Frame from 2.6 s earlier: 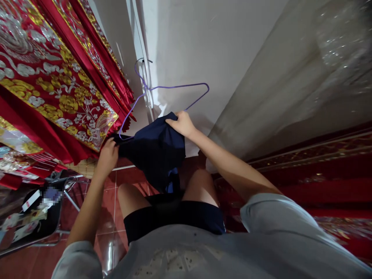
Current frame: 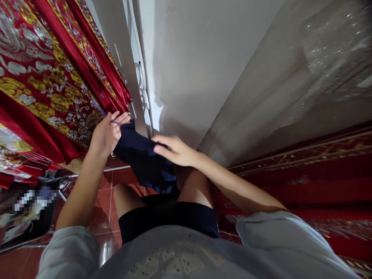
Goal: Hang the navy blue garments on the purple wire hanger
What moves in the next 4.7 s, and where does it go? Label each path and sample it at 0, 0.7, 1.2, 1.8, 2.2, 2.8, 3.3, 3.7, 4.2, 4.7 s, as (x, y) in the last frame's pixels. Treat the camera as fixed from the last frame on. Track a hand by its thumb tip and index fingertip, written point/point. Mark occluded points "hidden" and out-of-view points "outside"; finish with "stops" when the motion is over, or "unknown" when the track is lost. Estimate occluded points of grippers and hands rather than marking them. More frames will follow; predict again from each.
navy blue garment: (145, 159) (153, 162) (159, 135) (157, 136) (147, 135) (159, 136) (161, 136) (159, 134) (155, 138) (158, 147)
purple wire hanger: (123, 128) (138, 151) (142, 135) (149, 105) stops
left hand: (113, 112)/(126, 114) (121, 135)/(121, 132) (131, 142)/(130, 139) (140, 147)/(142, 153) (148, 157)/(148, 160) (155, 156)/(149, 145) (156, 165)/(152, 159) (159, 170)/(155, 162) (162, 171)/(158, 166) (151, 127)/(151, 120)
right hand: (156, 145)/(153, 148) (178, 136)/(175, 143) unknown

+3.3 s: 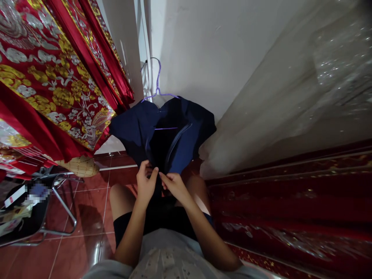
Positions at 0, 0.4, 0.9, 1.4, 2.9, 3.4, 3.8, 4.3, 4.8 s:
navy blue garment: (163, 138) (161, 136) (157, 140) (160, 150) (162, 139) (160, 139) (153, 156) (149, 169) (154, 169)
left hand: (157, 167)/(153, 162) (159, 173)/(156, 165) (162, 174)/(158, 168) (155, 128)/(155, 121) unknown
right hand: (158, 172)/(162, 185) (158, 170)/(158, 180) (162, 122)/(161, 131) (158, 115)/(158, 129) (155, 160)/(156, 169) (162, 158)/(162, 167) (156, 168)/(158, 171) (146, 181)/(141, 162) (160, 143)/(151, 141)

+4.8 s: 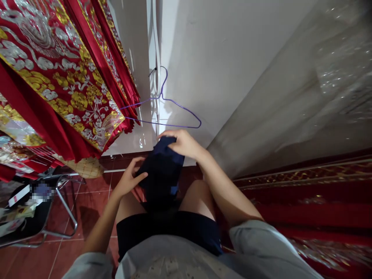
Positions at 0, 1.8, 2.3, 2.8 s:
navy blue garment: (161, 170) (173, 141) (178, 136) (160, 171)
purple wire hanger: (160, 110) (162, 112) (174, 92) hidden
left hand: (148, 176)/(146, 161) (136, 114)/(138, 113) (147, 114)/(149, 103) unknown

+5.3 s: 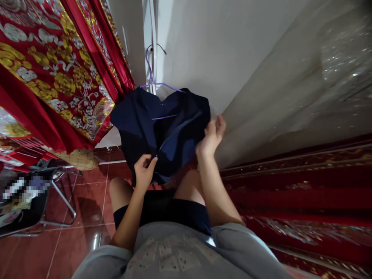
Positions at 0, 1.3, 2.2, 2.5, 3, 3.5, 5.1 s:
navy blue garment: (162, 133) (155, 130) (154, 129) (155, 156) (157, 151) (155, 149) (175, 123)
purple wire hanger: (158, 97) (158, 97) (158, 97) (158, 97) (158, 97) (156, 101) (149, 85)
left hand: (156, 157)/(153, 160) (165, 151)/(166, 150) (123, 134)/(128, 137) (148, 135)/(149, 137) (144, 160)/(145, 162) (115, 132)/(119, 132) (135, 100)/(135, 99)

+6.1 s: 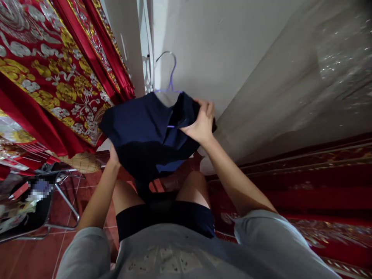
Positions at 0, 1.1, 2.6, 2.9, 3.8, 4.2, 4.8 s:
navy blue garment: (152, 136) (152, 131) (159, 125) (160, 132) (162, 151) (160, 148) (163, 146)
purple wire hanger: (170, 101) (154, 99) stops
left hand: (116, 132)/(135, 133) (143, 161)/(138, 156) (115, 106)/(120, 108) (125, 143)/(128, 149) (153, 159)/(151, 163) (124, 141)/(120, 148) unknown
right hand: (176, 122)/(191, 100) (160, 159)/(164, 170) (156, 134)/(157, 141) (164, 147)/(163, 153) (163, 117)/(161, 118) (176, 115)/(180, 117) (181, 116)/(186, 119)

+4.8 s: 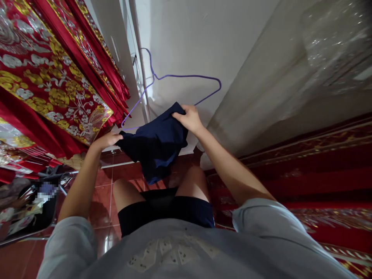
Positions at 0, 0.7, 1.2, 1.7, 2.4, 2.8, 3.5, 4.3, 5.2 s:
navy blue garment: (158, 143) (151, 148) (168, 134) (161, 129) (143, 154) (136, 163) (156, 139) (154, 127) (150, 132)
purple wire hanger: (166, 93) (158, 99) (147, 92) (144, 92) (124, 117) (123, 146) (141, 104) (138, 97) (138, 97)
right hand: (173, 114)/(178, 116) (169, 118)/(169, 116) unknown

